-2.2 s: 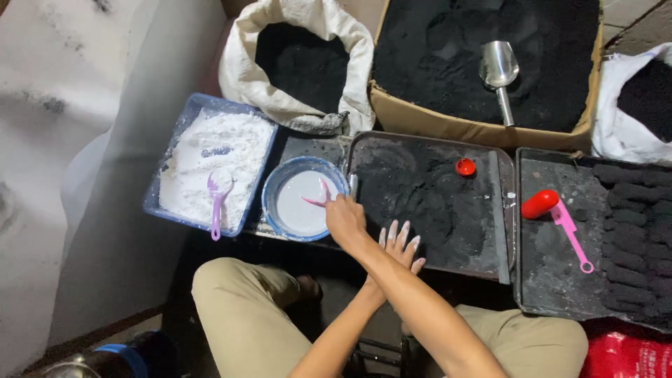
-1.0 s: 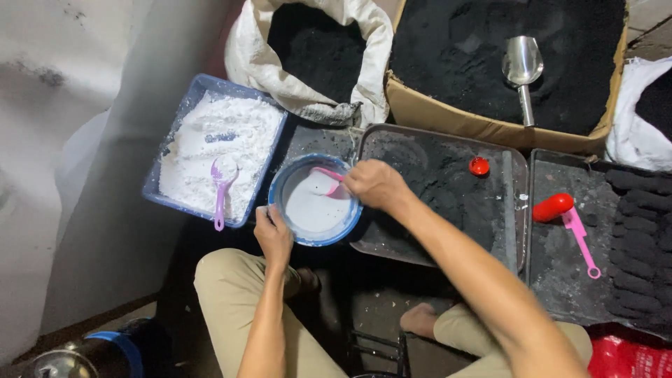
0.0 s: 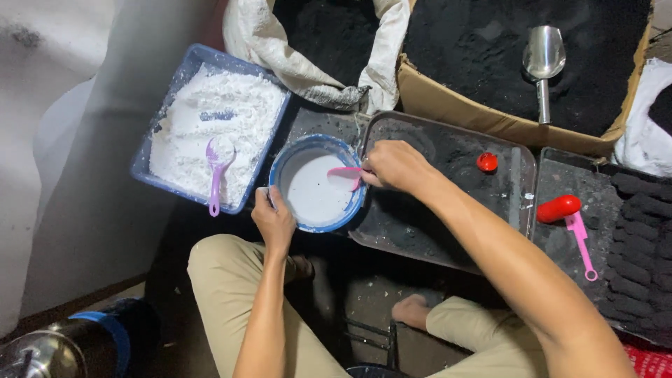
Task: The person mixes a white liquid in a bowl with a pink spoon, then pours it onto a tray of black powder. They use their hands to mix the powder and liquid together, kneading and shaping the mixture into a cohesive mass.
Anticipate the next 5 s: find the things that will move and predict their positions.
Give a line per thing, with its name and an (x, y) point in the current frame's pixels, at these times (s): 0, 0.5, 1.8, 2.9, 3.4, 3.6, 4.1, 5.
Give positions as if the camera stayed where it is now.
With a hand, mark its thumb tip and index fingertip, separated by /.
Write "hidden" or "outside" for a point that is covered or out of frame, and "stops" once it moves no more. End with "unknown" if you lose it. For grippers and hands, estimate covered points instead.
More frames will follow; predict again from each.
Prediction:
pink plastic spoon: (348, 174) (344, 194) (339, 200) (334, 174) (331, 181) (329, 182) (338, 177) (474, 205)
left hand: (271, 189)/(274, 200) (270, 188)/(274, 200) (264, 191)/(270, 203) (303, 240)/(311, 247) (373, 283)/(361, 282) (368, 281)/(356, 280) (356, 282)/(357, 274) (358, 284)/(362, 275)
right hand: (360, 175)/(376, 172) (361, 196)/(361, 195) (359, 203)/(379, 220) (363, 181)/(380, 204) (354, 192)/(367, 215) (353, 191)/(373, 216) (365, 192)/(376, 216) (492, 226)/(494, 221)

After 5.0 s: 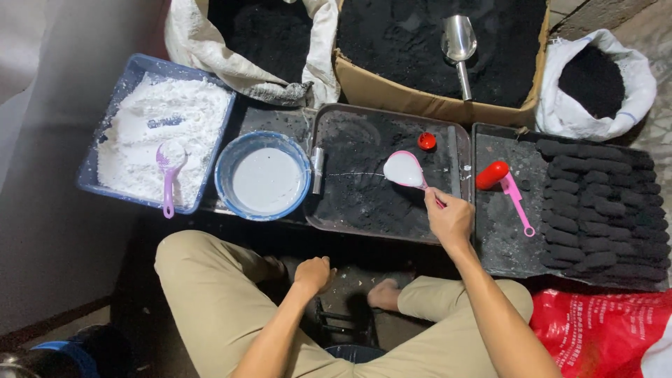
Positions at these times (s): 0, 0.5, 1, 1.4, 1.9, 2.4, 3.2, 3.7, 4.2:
pink plastic spoon: (412, 176) (417, 174) (422, 171) (413, 177) (408, 178) (411, 175) (404, 184) (283, 167) (279, 161)
left hand: (322, 268)/(325, 261) (321, 271)/(325, 262) (320, 273)/(324, 264) (320, 271)/(324, 265) (319, 272)/(322, 266) (318, 272)/(322, 264) (314, 275)/(316, 272) (321, 255)/(314, 263) (229, 196)/(232, 198)
right hand: (429, 193)/(431, 188) (434, 191)/(433, 188) (437, 189)/(440, 186) (428, 196)/(430, 194) (423, 198)/(424, 195) (419, 195)/(426, 188) (420, 206)/(409, 209) (303, 177)/(304, 172) (304, 166)/(301, 161)

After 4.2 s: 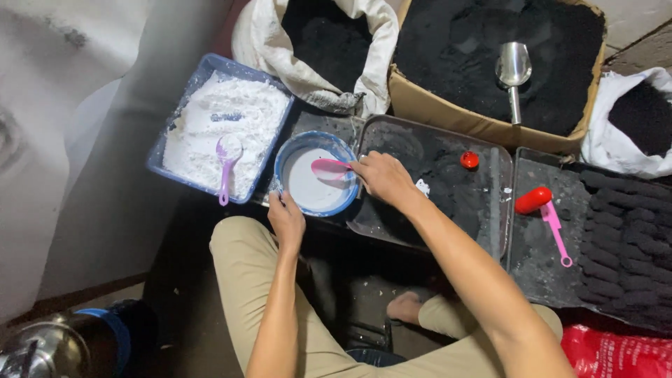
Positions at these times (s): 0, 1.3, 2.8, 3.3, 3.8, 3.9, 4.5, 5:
pink plastic spoon: (335, 167) (341, 186) (332, 176) (331, 172) (335, 166) stops
left hand: (284, 194)/(285, 196) (287, 195)/(289, 200) (276, 200)/(278, 202) (282, 211)/(290, 216) (361, 267)/(353, 265) (361, 263)/(351, 260) (353, 266)/(348, 271) (358, 270)/(351, 260)
right hand: (358, 174)/(354, 169) (360, 194)/(356, 192) (352, 184)/(348, 178) (351, 181)/(348, 175) (355, 176)/(352, 169) stops

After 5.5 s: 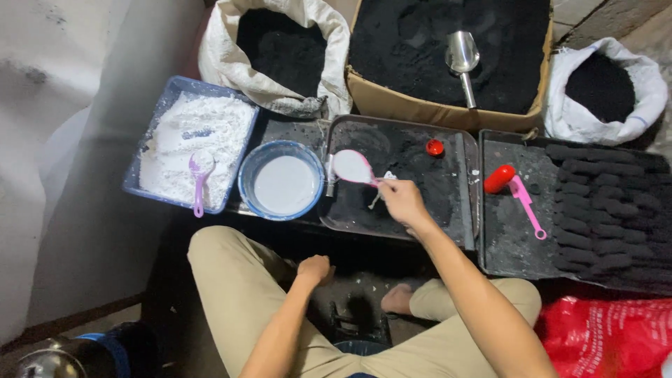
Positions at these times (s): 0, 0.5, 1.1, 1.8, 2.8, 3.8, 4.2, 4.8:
pink plastic spoon: (360, 172) (416, 183) (420, 177) (411, 177) (415, 181) (293, 186) stops
left hand: (323, 264)/(325, 266) (348, 287)/(338, 296) (334, 291)/(329, 280) (378, 206)/(370, 197) (387, 208)/(366, 179) (383, 193)/(378, 165) (388, 174)/(385, 158) (381, 171)/(384, 160)
right hand: (380, 184)/(376, 179) (430, 196)/(428, 190) (433, 196)/(432, 186) (427, 199)/(424, 191) (425, 204)/(425, 194) (366, 187)/(372, 175) (390, 188)/(415, 164) (394, 182)/(398, 167)

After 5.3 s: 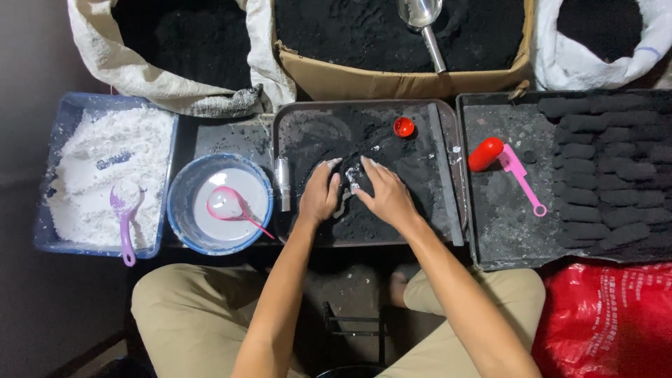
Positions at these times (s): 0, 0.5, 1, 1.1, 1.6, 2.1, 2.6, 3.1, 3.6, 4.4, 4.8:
left hand: (338, 175)/(339, 161) (351, 185)/(348, 171) (348, 179)/(339, 181) (345, 178)/(337, 181) (345, 184)/(341, 168) (352, 187)/(350, 179) (351, 189)/(351, 169) (348, 189)/(348, 178) (343, 174)/(344, 156) (346, 181)/(347, 159) (346, 179)/(347, 170)
right hand: (356, 189)/(360, 159) (369, 185)/(362, 175) (352, 193)/(353, 182) (355, 190)/(360, 187) (353, 190)/(358, 166) (370, 200)/(381, 169) (361, 192)/(366, 182) (372, 185)/(368, 170) (356, 187)/(347, 171) (364, 181)/(367, 161) (367, 186)/(369, 183)

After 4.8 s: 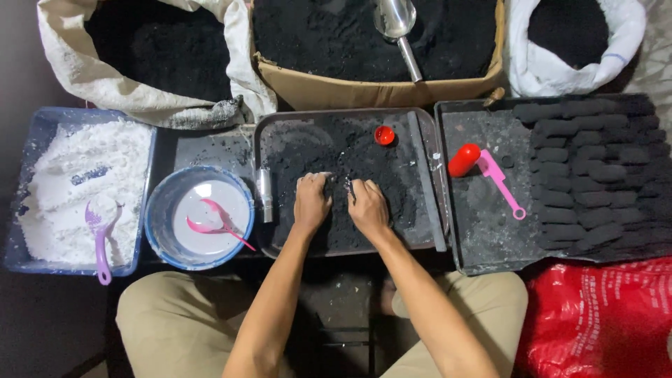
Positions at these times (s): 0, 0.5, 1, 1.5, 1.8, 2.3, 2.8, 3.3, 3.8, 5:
left hand: (331, 187)/(330, 179) (324, 189)/(327, 170) (326, 179)/(315, 159) (344, 187)/(338, 183) (326, 175)/(327, 172) (336, 209)/(334, 182) (336, 193)/(328, 187) (319, 177)/(324, 168) (333, 177)/(327, 189) (331, 205)/(328, 180)
right hand: (351, 194)/(353, 191) (334, 186)/(338, 186) (324, 179)/(323, 170) (351, 193)/(353, 170) (340, 210)/(339, 182) (349, 187)/(348, 173) (352, 194)/(348, 174) (327, 201)/(326, 181) (356, 195)/(368, 164) (338, 185)/(337, 176)

